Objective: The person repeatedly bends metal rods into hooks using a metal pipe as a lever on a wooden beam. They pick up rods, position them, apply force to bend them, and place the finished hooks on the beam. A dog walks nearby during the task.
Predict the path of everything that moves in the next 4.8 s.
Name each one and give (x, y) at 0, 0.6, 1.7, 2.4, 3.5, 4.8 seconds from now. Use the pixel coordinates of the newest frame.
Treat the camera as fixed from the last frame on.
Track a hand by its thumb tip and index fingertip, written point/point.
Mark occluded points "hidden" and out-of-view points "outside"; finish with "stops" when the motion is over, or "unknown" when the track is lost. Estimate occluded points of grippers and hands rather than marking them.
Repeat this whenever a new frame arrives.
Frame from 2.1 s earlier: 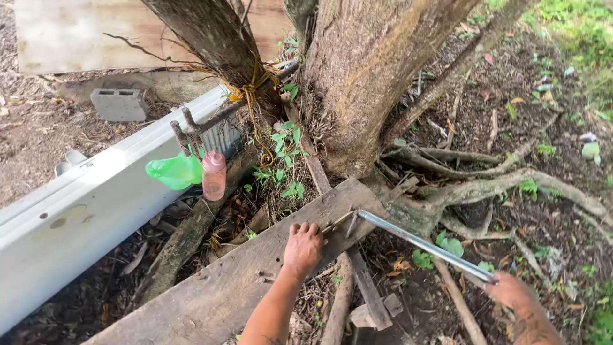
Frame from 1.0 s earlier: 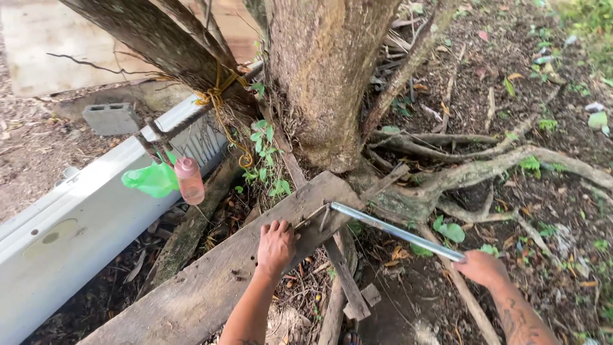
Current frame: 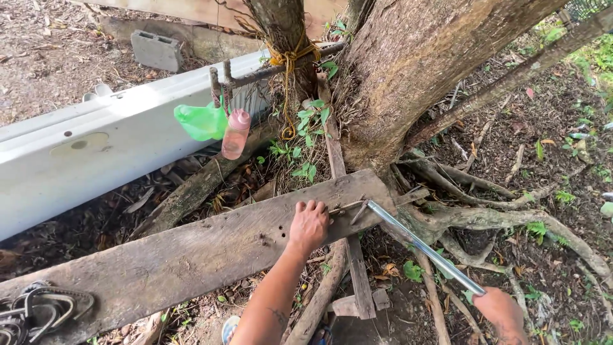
silver metal pipe: (427, 249) (427, 246) (420, 246) (410, 248) (404, 243) (397, 273)
left hand: (329, 220)/(323, 219) (333, 219)/(327, 215) (335, 217)/(326, 217) (390, 237)/(388, 230) (470, 307)/(474, 292) outside
right hand: (476, 297)/(478, 297) (482, 294)/(481, 291) (474, 293)/(472, 293) (459, 291)/(463, 297) (501, 284)/(486, 276) outside

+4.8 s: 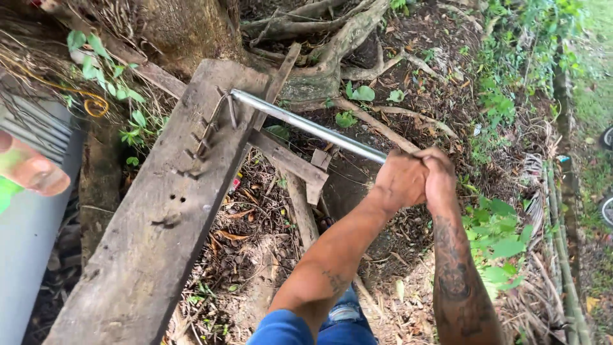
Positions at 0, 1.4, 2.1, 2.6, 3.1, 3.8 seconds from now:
silver metal pipe: (321, 131) (308, 165) (274, 193) (277, 192) (284, 209) (278, 201)
right hand: (428, 161)/(415, 159) (332, 215)/(329, 214) (283, 249)/(284, 247) (289, 254)/(293, 251) (285, 256)/(290, 255) (275, 263)/(282, 263)

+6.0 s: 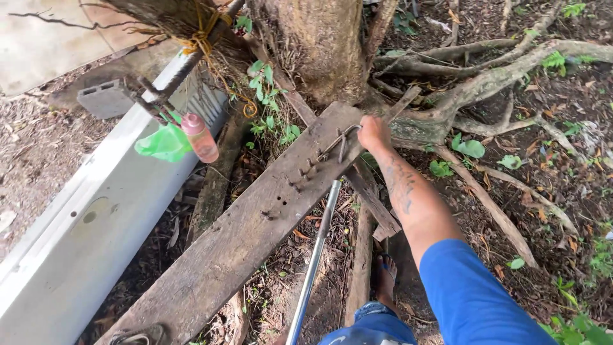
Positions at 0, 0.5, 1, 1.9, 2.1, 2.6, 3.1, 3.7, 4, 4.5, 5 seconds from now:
silver metal pipe: hidden hidden hidden (303, 286) (300, 282) (316, 282) (340, 238) (427, 149) (423, 174) (424, 154) (422, 127)
thin steel rod: (339, 139) (352, 120) (325, 143) (327, 141) (323, 142) (329, 145) (333, 153) (333, 143) (334, 135) (330, 131) (333, 136)
right hand: (358, 128)/(362, 124) (361, 108)/(362, 103) (328, 146)/(329, 142) (327, 165)/(330, 158) (326, 165)/(331, 157) (325, 167)/(333, 165) (333, 262)/(328, 254) (439, 195)/(444, 191) (431, 188)/(435, 183) (431, 162)/(432, 154) (432, 131)/(430, 124)

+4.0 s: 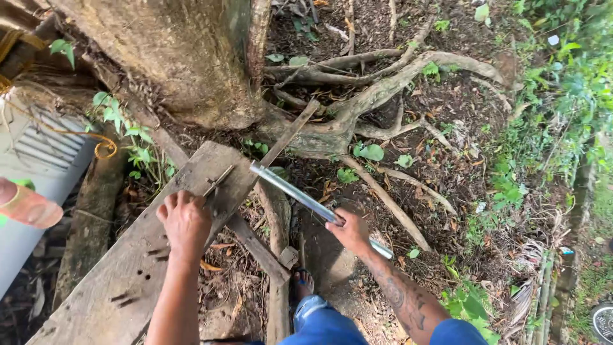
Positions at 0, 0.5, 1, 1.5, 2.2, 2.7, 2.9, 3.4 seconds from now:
silver metal pipe: (321, 210) (322, 188) (318, 162) (317, 168) (310, 134) (285, 120) stops
thin steel rod: (214, 186) (211, 179) (214, 185) (215, 185) (212, 181) (207, 181) (206, 179) (202, 180)
left hand: (207, 208)/(202, 202) (195, 193)/(197, 188) (197, 205)/(196, 196) (201, 201)/(200, 199) (200, 201)/(199, 198) (201, 193)/(199, 190) stops
right hand: (328, 224)/(333, 218) (329, 196)/(330, 188) (327, 165)/(324, 159) (329, 171)/(327, 167) (320, 134)/(314, 129) (294, 112)/(289, 117) (290, 111)/(284, 117) (292, 117)/(282, 121)

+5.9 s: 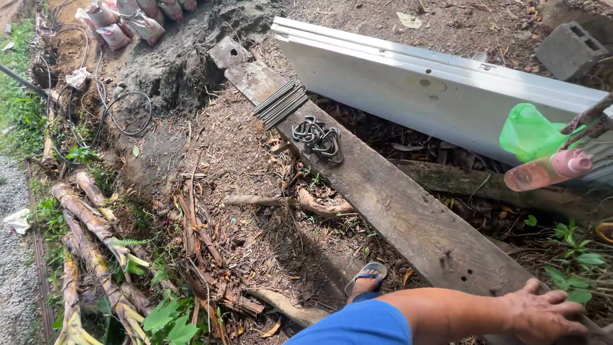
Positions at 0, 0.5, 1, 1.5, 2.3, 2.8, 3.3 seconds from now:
thin steel rod: hidden hidden outside (502, 321) (512, 325) (511, 322) (517, 324)

